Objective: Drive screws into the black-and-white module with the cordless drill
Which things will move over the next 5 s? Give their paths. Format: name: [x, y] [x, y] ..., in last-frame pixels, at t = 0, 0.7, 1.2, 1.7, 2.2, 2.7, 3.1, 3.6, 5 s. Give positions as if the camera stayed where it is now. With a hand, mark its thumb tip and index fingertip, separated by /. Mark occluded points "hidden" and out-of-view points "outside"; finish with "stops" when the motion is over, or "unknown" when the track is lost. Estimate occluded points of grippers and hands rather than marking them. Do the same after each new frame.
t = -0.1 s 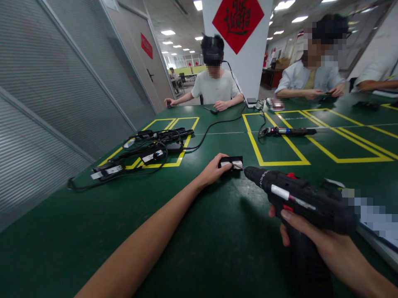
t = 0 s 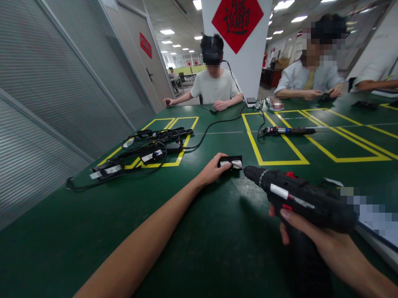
black and red cordless drill: [303, 207] [301, 214] [301, 213] stops
right hand: [285, 208]/[277, 215] [283, 219]/[281, 240] [283, 215]/[285, 239] [278, 219]/[279, 232] [279, 214]/[279, 230] [281, 216]/[288, 244] [281, 216]/[279, 233] [281, 216]/[273, 226] [280, 215]/[275, 230]

